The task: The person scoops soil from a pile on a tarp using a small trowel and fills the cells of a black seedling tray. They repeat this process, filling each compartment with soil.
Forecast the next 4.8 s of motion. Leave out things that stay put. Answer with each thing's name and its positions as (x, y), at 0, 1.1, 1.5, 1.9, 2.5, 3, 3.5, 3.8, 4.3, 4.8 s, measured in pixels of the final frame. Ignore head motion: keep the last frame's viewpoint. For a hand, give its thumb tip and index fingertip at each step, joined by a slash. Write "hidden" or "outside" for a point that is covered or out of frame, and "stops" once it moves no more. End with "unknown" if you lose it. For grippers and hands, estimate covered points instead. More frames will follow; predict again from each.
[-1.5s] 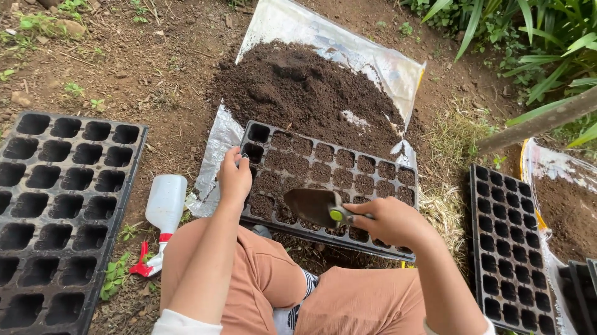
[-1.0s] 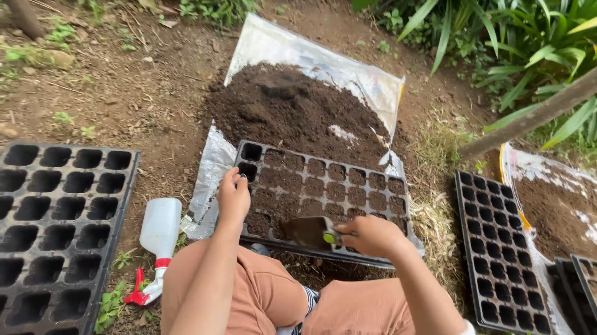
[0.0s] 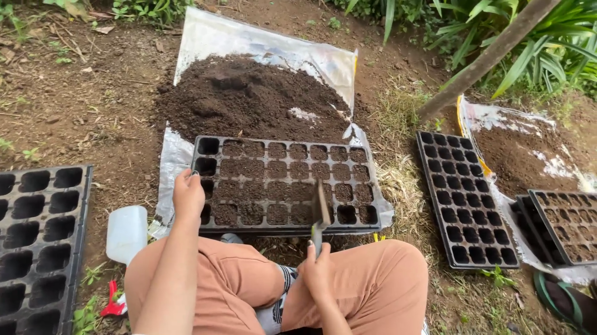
small trowel with green and grey handle: (321, 216) (318, 200) (364, 199) (394, 184) (370, 208) (359, 150) (268, 110) (270, 105) (356, 162) (360, 202)
left hand: (194, 176)/(190, 169) (192, 180)/(188, 172) (194, 178)/(189, 170) (192, 178)/(188, 170) (193, 177)/(186, 170) (201, 175)/(193, 169) (210, 159)/(204, 156) (214, 157)/(207, 153) (217, 160)/(208, 158) (213, 168)/(204, 164)
right hand: (314, 245)/(313, 250) (313, 227)/(313, 232) (357, 221)/(353, 224) (406, 200)/(411, 203) (391, 224)/(398, 228) (367, 173)/(365, 171) (275, 115)/(271, 121) (278, 115)/(274, 119) (381, 172)/(372, 177) (393, 212)/(383, 204)

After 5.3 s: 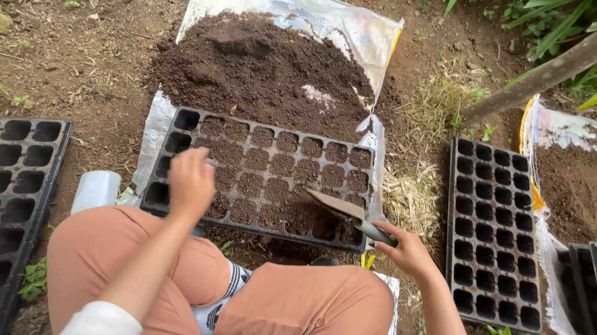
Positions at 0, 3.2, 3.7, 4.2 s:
small trowel with green and grey handle: (348, 214) hidden hidden (413, 292)
left hand: (206, 165)/(207, 152) (371, 173)/(366, 160) (239, 131)/(243, 123) (95, 146)/(100, 138)

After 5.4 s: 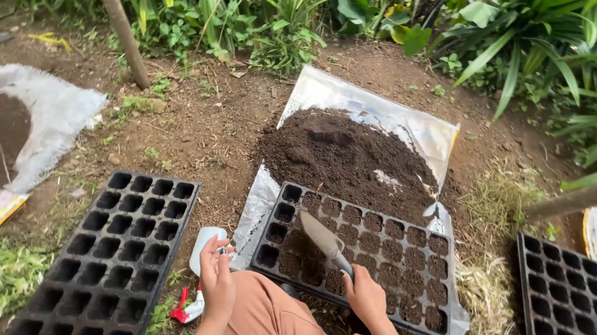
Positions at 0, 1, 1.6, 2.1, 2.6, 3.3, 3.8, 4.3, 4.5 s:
small trowel with green and grey handle: (329, 246) (340, 198) (342, 227) (316, 216) (330, 196) (303, 162) (323, 165) (337, 179) (330, 195)
left hand: (223, 255)/(218, 237) (223, 254)/(220, 240) (227, 255)/(223, 239) (228, 255)/(226, 239) (252, 227)/(249, 214) unknown
right hand: (343, 275)/(349, 272) (358, 214)/(349, 197) (377, 248)/(360, 228) (356, 228)/(333, 211) (360, 215)/(346, 197) (320, 175)/(315, 163) (331, 181)/(338, 181) (352, 187)/(354, 184) (351, 198)/(351, 189)

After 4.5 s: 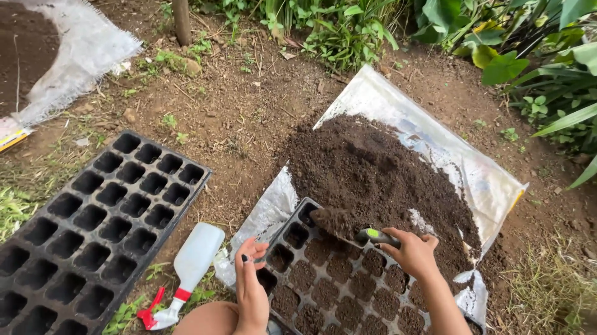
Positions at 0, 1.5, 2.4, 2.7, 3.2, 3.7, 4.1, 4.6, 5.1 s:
small trowel with green and grey handle: (354, 232) (333, 260) (344, 235) (338, 224) (339, 212) (405, 224) (379, 207) (390, 217) (340, 258)
left hand: (246, 257)/(255, 239) (252, 263)/(262, 243) (254, 263)/(263, 243) (255, 263)/(264, 243) (256, 263)/(265, 242) (261, 260)/(271, 246) (260, 253)/(269, 247) (248, 252)/(254, 237) (240, 263)/(229, 240)
right hand: (380, 245)/(382, 233) (362, 272)/(366, 262) (369, 247)/(370, 251) (362, 231)/(371, 247) (361, 214)/(369, 228) (424, 240)/(423, 240) (382, 221)/(384, 219) (397, 237)/(402, 228) (366, 280)/(364, 259)

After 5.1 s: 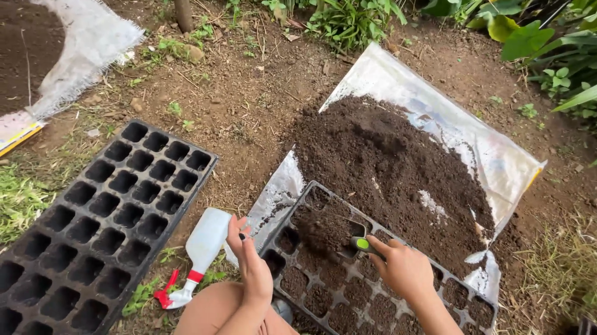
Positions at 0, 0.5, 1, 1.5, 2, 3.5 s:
small trowel with green and grey handle: (346, 237) (338, 253) (336, 256) (325, 272) (317, 269) (297, 250)
left hand: (244, 241)/(234, 220) (242, 242)/(235, 220) (243, 243)/(238, 222) (243, 243)/(238, 221) (242, 243)/(238, 221) (228, 253)/(236, 222)
right hand: (372, 258)/(370, 238) (365, 270)/(363, 250) (361, 272)/(361, 253) (348, 286)/(347, 265) (348, 286)/(332, 256) (308, 278)/(321, 280)

